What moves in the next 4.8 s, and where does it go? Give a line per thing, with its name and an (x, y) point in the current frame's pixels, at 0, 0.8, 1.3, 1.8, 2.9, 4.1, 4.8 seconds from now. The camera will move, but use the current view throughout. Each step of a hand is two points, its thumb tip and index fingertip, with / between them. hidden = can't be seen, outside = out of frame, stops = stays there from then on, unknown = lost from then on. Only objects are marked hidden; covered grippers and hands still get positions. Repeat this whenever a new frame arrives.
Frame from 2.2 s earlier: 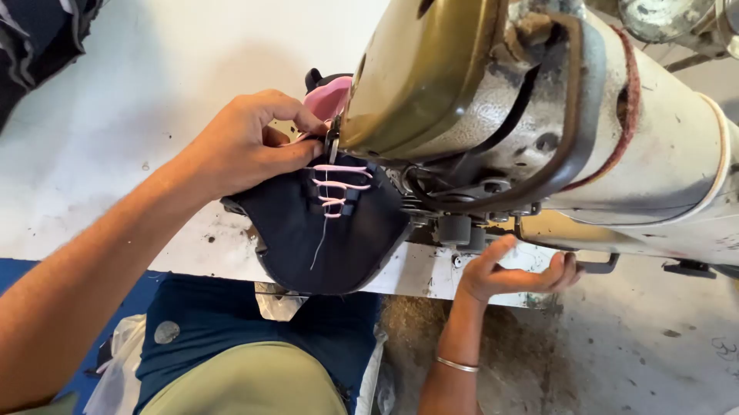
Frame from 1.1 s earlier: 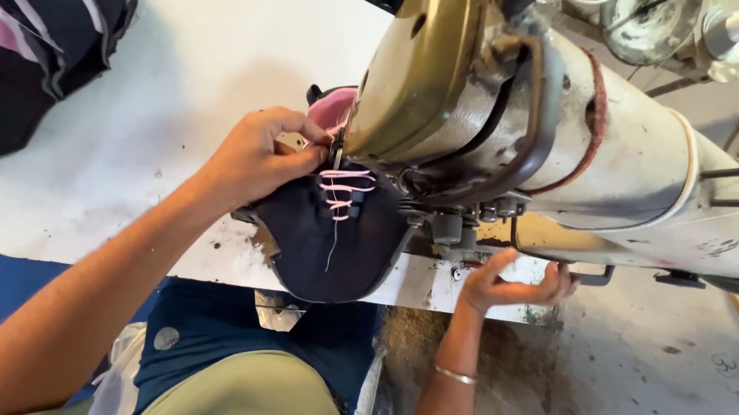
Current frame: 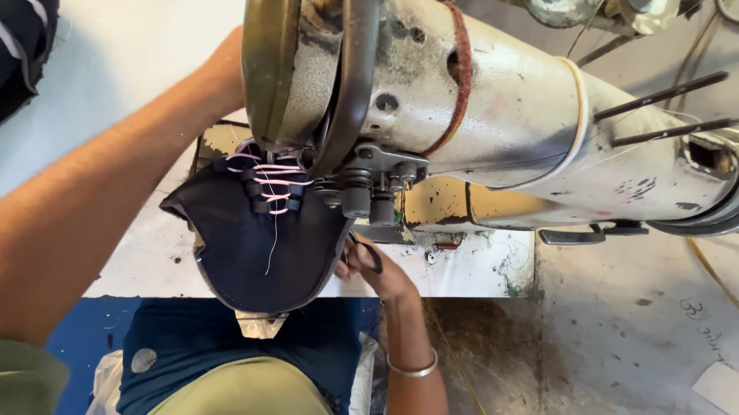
black shoe upper with pink laces: (266, 231) (279, 221) (274, 218) (347, 185) (275, 106) stops
black shoe upper with pink laces: hidden hidden hidden hidden outside (149, 174) (170, 214)
black-handled scissors: (364, 251) hidden hidden hidden (343, 225) stops
left hand: (333, 60)/(341, 53) (247, 204)/(187, 113) (241, 201)/(180, 116) (358, 195)/(346, 172) (41, 124)/outside (185, 202)/(187, 168) (193, 240)/(206, 219)
right hand: (365, 248)/(352, 258) (717, 191)/(707, 204) outside outside (325, 283)/(328, 277) unknown

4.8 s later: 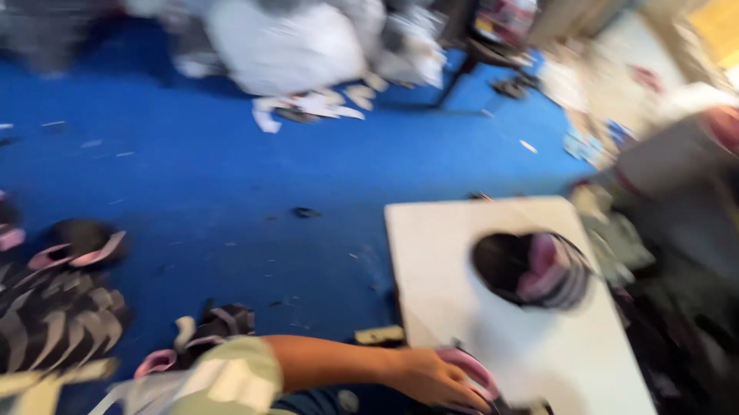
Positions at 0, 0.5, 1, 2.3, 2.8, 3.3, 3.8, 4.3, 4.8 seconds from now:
black shoe upper with pink laces: (468, 378) outside outside outside outside outside outside outside outside
left hand: (455, 401)/(478, 409) (420, 405)/(451, 409) outside outside outside outside outside outside outside

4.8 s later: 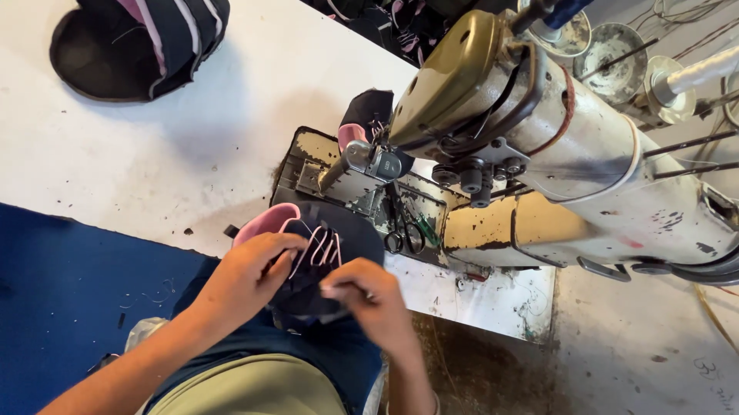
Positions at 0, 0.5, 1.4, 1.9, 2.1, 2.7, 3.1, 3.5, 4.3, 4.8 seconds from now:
black shoe upper with pink laces: (318, 256) (320, 258) (321, 266) (318, 262) (320, 261) (312, 263) (304, 266) (323, 285) (321, 314) (313, 316)
left hand: (290, 258)/(303, 241) (304, 300)/(314, 241) (298, 276)/(302, 213) (301, 258)/(303, 229) (299, 254)/(302, 242) (308, 265)/(310, 235) (306, 271)/(312, 257) (326, 292)/(312, 242) (314, 303)/(314, 262) (315, 301)/(327, 252)
right hand: (336, 284)/(339, 283) (329, 296)/(326, 286) (389, 243)/(384, 242) (332, 257)/(330, 251) (341, 254)/(337, 248) (331, 263)/(331, 256) (327, 268)/(344, 259) (373, 240)/(379, 234) (369, 275)/(370, 271) (337, 289)/(334, 276)

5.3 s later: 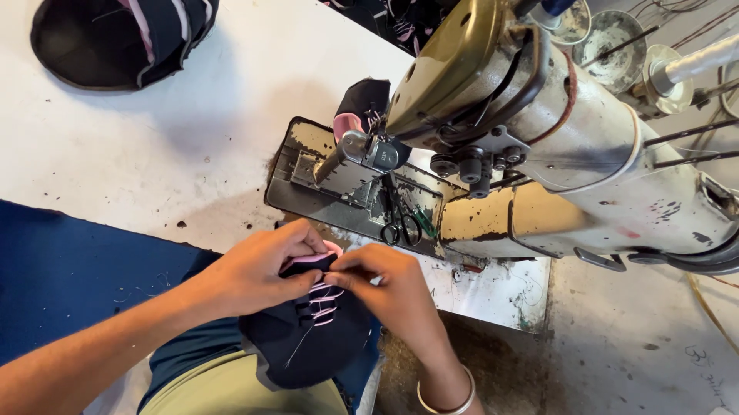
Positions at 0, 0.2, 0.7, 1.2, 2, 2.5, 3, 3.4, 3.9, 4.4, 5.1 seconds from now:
black shoe upper with pink laces: (361, 111) (361, 111) (361, 111) (361, 111) (361, 111) (361, 111) (361, 111) (361, 111) (361, 111) (361, 111) (389, 57)
black shoe upper with pink laces: (312, 314) (314, 318) (342, 252) (361, 192) (357, 194) (356, 195) (360, 189) (357, 197) stops
black-handled scissors: (396, 217) (396, 217) hidden hidden hidden hidden hidden hidden hidden (433, 243) (422, 240)
left hand: (316, 280)/(318, 250) (321, 290)/(326, 256) (337, 218)/(333, 187) (355, 149)/(357, 128) (353, 146)/(355, 139) (355, 145)/(359, 137) (358, 140)/(360, 137) (353, 145)/(355, 143) (353, 144)/(357, 143) (363, 106)/(347, 51) (380, 91)/(358, 53)
right hand: (331, 283)/(338, 265) (336, 285)/(330, 249) (357, 219)/(370, 209) (368, 162)/(386, 157) (373, 165)/(380, 148) (376, 164)/(383, 145) (524, 244)/(549, 256) (538, 235)/(566, 250) (538, 234)/(564, 247) (423, 242)/(439, 260) (416, 219)/(401, 216)

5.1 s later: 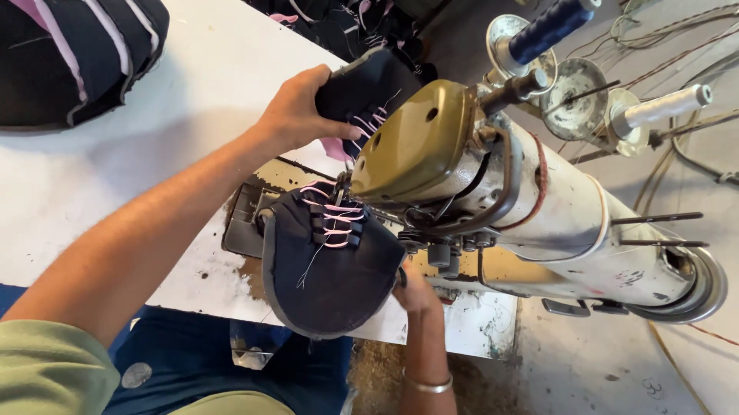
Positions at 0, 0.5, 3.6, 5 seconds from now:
black shoe upper with pink laces: hidden hidden (265, 216) (179, 297)
black-handled scissors: (401, 277) (414, 276) hidden (378, 258)
left hand: (355, 136)/(331, 95) (341, 224)/(290, 120) (254, 233)/(268, 230) (116, 314)/(78, 301)
right hand: (394, 255)/(379, 250) (399, 273)/(408, 264) unknown

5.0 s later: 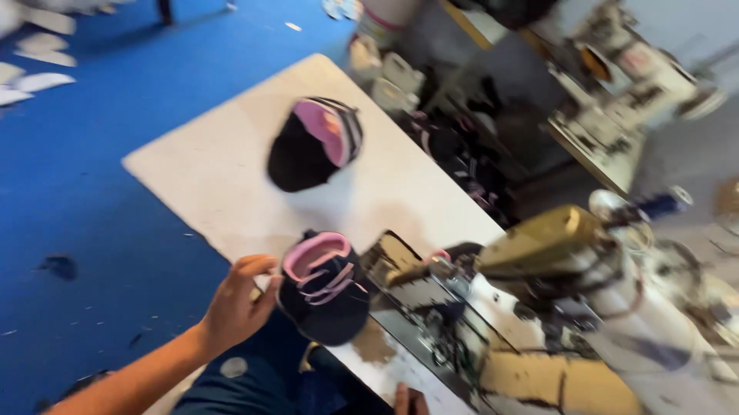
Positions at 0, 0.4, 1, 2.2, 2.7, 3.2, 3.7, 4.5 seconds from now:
black shoe upper with pink laces: (323, 288) (333, 313) (331, 338) (320, 356) (342, 342) (346, 334) (351, 336) (340, 347)
left hand: (279, 281)/(269, 261) (333, 300)/(335, 268) (326, 336)/(332, 293) (297, 329)/(319, 292) (316, 338)/(342, 326) (332, 375)/(351, 307) (335, 372)/(354, 306) (329, 352)/(349, 316)

